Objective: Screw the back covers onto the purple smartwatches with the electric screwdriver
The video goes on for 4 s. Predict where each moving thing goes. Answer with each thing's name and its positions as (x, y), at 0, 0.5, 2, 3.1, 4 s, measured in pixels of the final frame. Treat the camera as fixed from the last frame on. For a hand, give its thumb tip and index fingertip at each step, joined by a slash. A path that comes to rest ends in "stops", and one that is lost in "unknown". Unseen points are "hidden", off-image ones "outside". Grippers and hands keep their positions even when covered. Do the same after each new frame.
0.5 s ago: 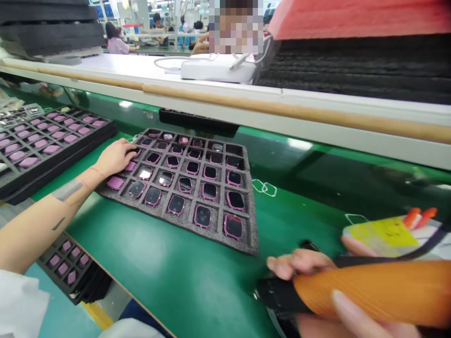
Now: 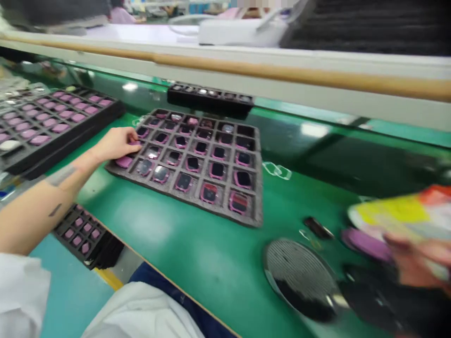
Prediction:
orange electric screwdriver: hidden hidden outside hidden (440, 313)
purple smartwatch: (137, 140) (209, 264) (256, 290) (250, 291) (251, 293)
left hand: (141, 147)/(136, 141) (210, 264)/(232, 275) (253, 297)/(261, 300) (250, 301)/(253, 301) (243, 300)/(255, 304)

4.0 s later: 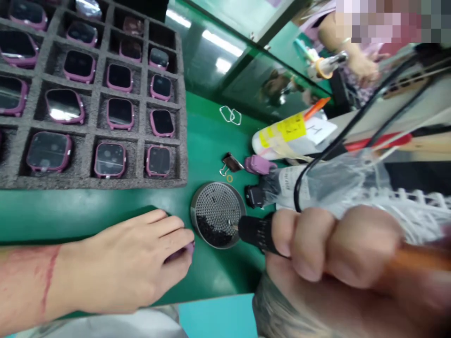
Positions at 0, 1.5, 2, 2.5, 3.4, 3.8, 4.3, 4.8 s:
orange electric screwdriver: (366, 258) hidden hidden (385, 247) hidden hidden hidden (353, 257)
purple smartwatch: (182, 250) (182, 248) (183, 247) (177, 259) (181, 251) (182, 250) (183, 251) (177, 252)
left hand: (174, 262)/(186, 257) (181, 260)/(182, 257) (183, 260)/(175, 262) (169, 277)/(178, 276) (182, 262)/(189, 258) (183, 262)/(180, 261) (182, 257)/(171, 262) (175, 272)/(187, 258)

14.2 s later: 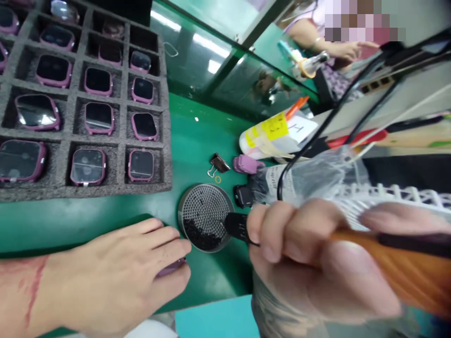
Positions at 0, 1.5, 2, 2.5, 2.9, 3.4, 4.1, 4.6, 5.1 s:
orange electric screwdriver: (352, 253) hidden hidden (337, 255) (347, 242) (345, 257) (331, 246) (327, 242) (322, 247)
purple smartwatch: (171, 267) (175, 262) (176, 261) (173, 276) (172, 262) (174, 257) stops
left hand: (168, 283)/(181, 269) (173, 266)/(164, 271) (174, 266)/(157, 275) (166, 290)/(164, 285) (171, 277)/(171, 270) (172, 271)/(175, 265) (170, 272)/(176, 264) (171, 272)/(176, 264) (172, 269)/(173, 266)

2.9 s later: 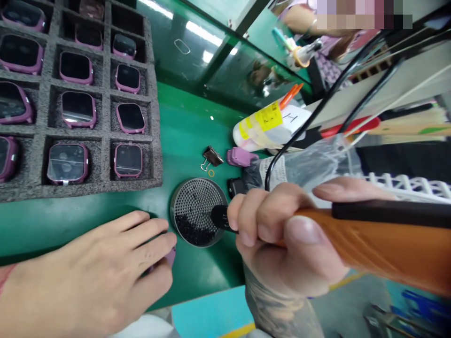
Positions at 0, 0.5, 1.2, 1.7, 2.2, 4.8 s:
orange electric screwdriver: (342, 235) (339, 251) (325, 240) (321, 236) (315, 241) (309, 246)
purple smartwatch: (164, 259) (166, 254) (166, 255) (166, 255) (167, 253) (164, 274)
left hand: (162, 275)/(163, 268) (164, 268)/(168, 261) (162, 268)/(168, 261) (164, 269)/(168, 260) (164, 266)/(165, 262) (151, 285)/(151, 285)
right hand: (283, 215)/(323, 203) (350, 252)/(397, 222) (302, 221)/(337, 204) (292, 221)/(318, 207) (291, 229)/(323, 215) (315, 241)/(368, 232)

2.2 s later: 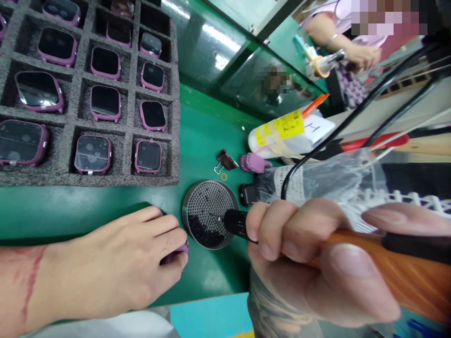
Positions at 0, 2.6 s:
orange electric screwdriver: (352, 253) (344, 258)
purple smartwatch: (177, 252) (173, 272)
left hand: (174, 264)/(175, 261) (160, 281)/(160, 281)
right hand: (325, 240)/(361, 229) (354, 253)/(416, 250)

